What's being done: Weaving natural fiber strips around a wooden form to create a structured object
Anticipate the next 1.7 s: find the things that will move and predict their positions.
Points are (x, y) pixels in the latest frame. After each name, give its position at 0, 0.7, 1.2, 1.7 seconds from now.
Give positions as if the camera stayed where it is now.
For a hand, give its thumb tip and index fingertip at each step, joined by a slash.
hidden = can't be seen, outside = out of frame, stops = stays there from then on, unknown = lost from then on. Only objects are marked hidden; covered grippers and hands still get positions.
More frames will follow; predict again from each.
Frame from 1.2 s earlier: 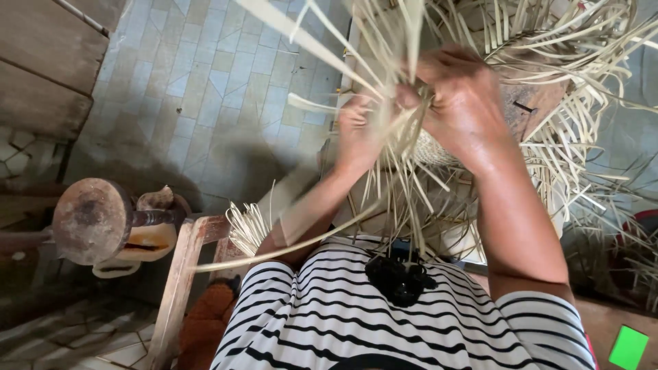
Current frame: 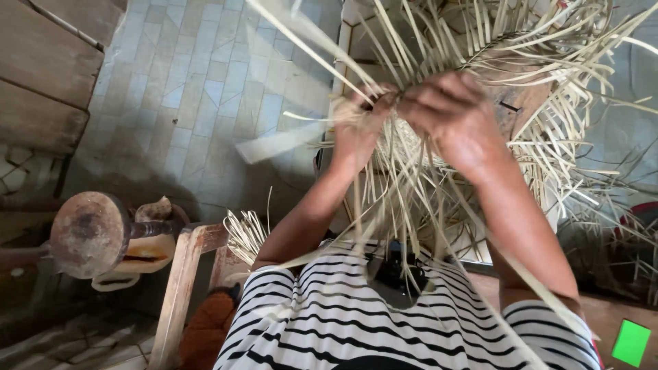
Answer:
left hand: (393, 105)/(393, 94) (402, 103)/(397, 89) (408, 97)/(409, 84) (407, 99)/(407, 84)
right hand: (406, 108)/(405, 115) (406, 76)/(410, 77) (420, 118)/(411, 109) (425, 96)/(430, 102)

